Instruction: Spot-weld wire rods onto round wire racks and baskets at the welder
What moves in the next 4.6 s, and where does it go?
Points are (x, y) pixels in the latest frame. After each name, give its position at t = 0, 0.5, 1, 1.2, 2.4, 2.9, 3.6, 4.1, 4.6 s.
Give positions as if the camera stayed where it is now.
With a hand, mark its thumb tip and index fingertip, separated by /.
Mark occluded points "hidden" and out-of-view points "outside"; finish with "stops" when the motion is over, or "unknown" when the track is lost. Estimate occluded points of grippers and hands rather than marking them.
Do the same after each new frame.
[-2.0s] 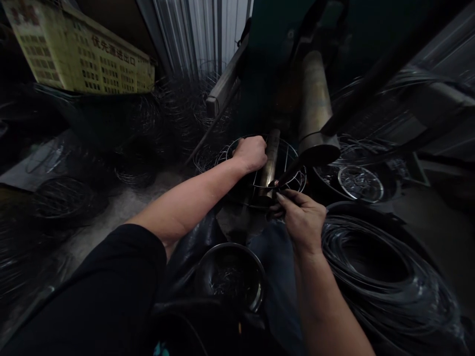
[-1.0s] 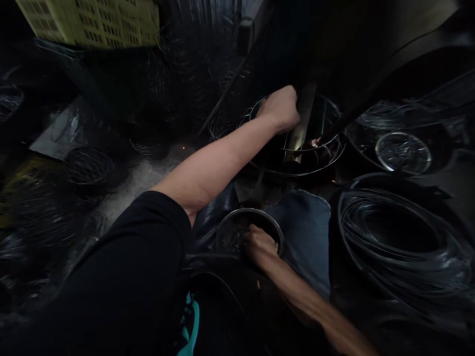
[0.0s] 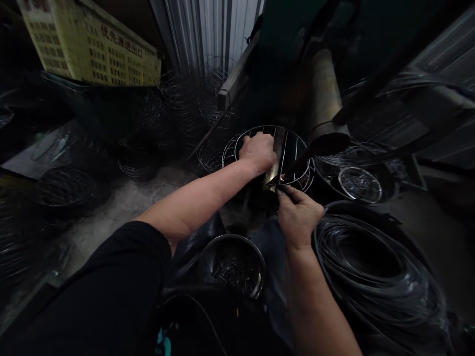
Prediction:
round wire basket: (269, 163) (268, 162) (266, 164) (266, 165) (250, 174) (255, 174) (254, 174) (256, 170) (260, 168)
left hand: (268, 153)/(269, 151) (269, 150)/(270, 148) (266, 151)/(269, 149) (266, 152)/(270, 149) (242, 162)/(259, 169) (241, 172)/(270, 159) (242, 168)/(268, 161) (244, 165)/(269, 160) (254, 163)/(275, 159)
right hand: (279, 188)/(277, 184) (279, 189)/(280, 187) (280, 186)/(281, 184) (278, 189)/(278, 187) (282, 191)/(284, 188) (234, 268)/(227, 271) (241, 271)/(235, 264) (248, 280)/(237, 283) (275, 198)/(275, 195)

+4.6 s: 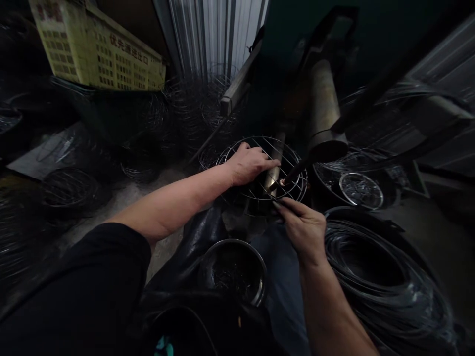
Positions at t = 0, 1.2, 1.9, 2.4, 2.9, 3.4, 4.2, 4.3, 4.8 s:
short wire rod: (273, 200) (274, 197) (272, 200) (280, 196) (284, 191) (283, 191) hidden hidden hidden
left hand: (256, 168)/(277, 164) (264, 161)/(281, 161) (265, 162)/(283, 163) (264, 159)/(283, 159) (265, 159)/(285, 157) (265, 158)/(282, 160) unknown
right hand: (276, 203)/(276, 199) (274, 207)/(272, 204) (273, 205)/(272, 202) (279, 198)/(281, 196) (283, 193)/(285, 193) (282, 192)/(284, 192) (231, 261)/(227, 262) (227, 270)/(223, 271) (267, 232)/(261, 228)

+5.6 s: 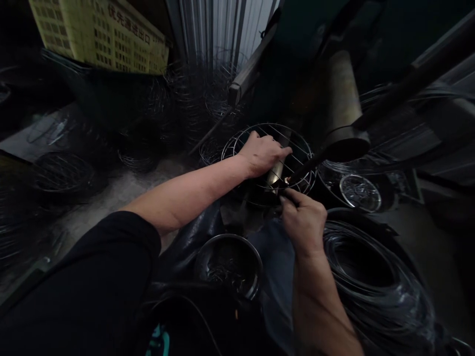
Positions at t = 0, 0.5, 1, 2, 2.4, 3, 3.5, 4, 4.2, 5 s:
round wire basket: (269, 164) (271, 162) (272, 163) (271, 169) (270, 168) (275, 170) (267, 189) (262, 187) (258, 190) (270, 194)
left hand: (274, 154)/(287, 154) (275, 155)/(291, 154) (273, 155)/(291, 154) (270, 157)/(287, 156) (270, 158)/(289, 156) (272, 159)/(292, 156) (248, 186)/(259, 168) (241, 193)/(253, 182) (243, 194)/(253, 183) (254, 200)/(264, 182)
right hand: (282, 196)/(278, 191) (283, 193)/(285, 192) (286, 192)/(288, 192) (285, 196)/(287, 195) (284, 196)/(288, 196) (286, 198)/(291, 196) (291, 228)/(295, 222) (288, 205)/(289, 198) (278, 208)/(281, 203) (291, 196)/(297, 192)

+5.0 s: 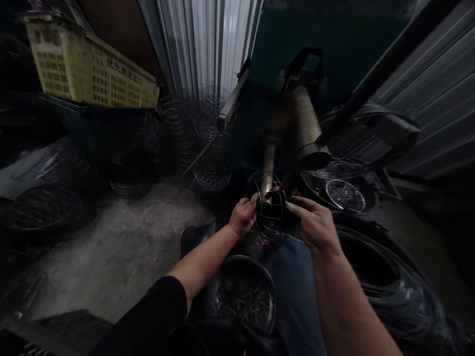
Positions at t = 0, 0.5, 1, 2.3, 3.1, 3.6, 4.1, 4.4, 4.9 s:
left hand: (252, 213)/(259, 194) (260, 224)/(259, 202) (265, 220)/(258, 201) (269, 221)/(255, 206) (271, 218)/(258, 208) (272, 215)/(259, 211) (268, 212)/(256, 210) (266, 213)/(259, 214) (263, 208)/(260, 211)
right hand: (285, 204)/(290, 200) (293, 236)/(292, 231) (297, 213)/(298, 208) unknown

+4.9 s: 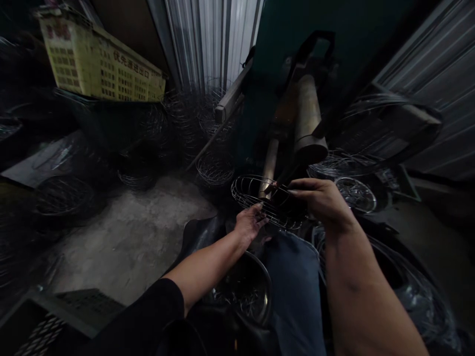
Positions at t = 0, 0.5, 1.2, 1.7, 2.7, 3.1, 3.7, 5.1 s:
left hand: (262, 203)/(258, 206) (261, 203)/(258, 207) (256, 200)/(257, 211) (269, 224)/(275, 207) (269, 217)/(261, 194) (272, 220)/(259, 194) (271, 213)/(254, 193) (264, 206)/(255, 204)
right hand: (284, 190)/(287, 186) (283, 188)/(285, 184) (297, 198)/(298, 192) (305, 224)/(309, 217) (290, 197)/(295, 194) (302, 215)/(304, 207) (298, 202)/(298, 196) (294, 197)/(296, 192)

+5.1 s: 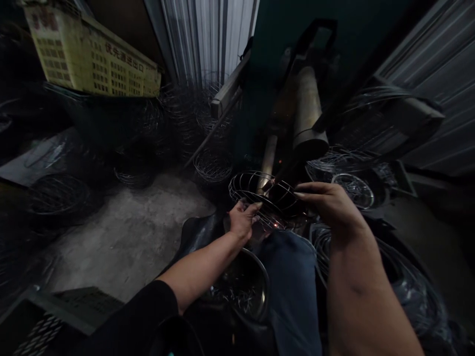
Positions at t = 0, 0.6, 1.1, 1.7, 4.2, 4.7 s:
left hand: (261, 204)/(252, 201) (253, 200)/(250, 203) (252, 200)/(251, 204) (250, 199)/(250, 204) (141, 227)/(146, 225) (213, 215)/(219, 208)
right hand: (291, 194)/(294, 189) (288, 192)/(290, 185) (293, 196)/(293, 191) (284, 193)/(285, 188) (304, 309)/(303, 292) unknown

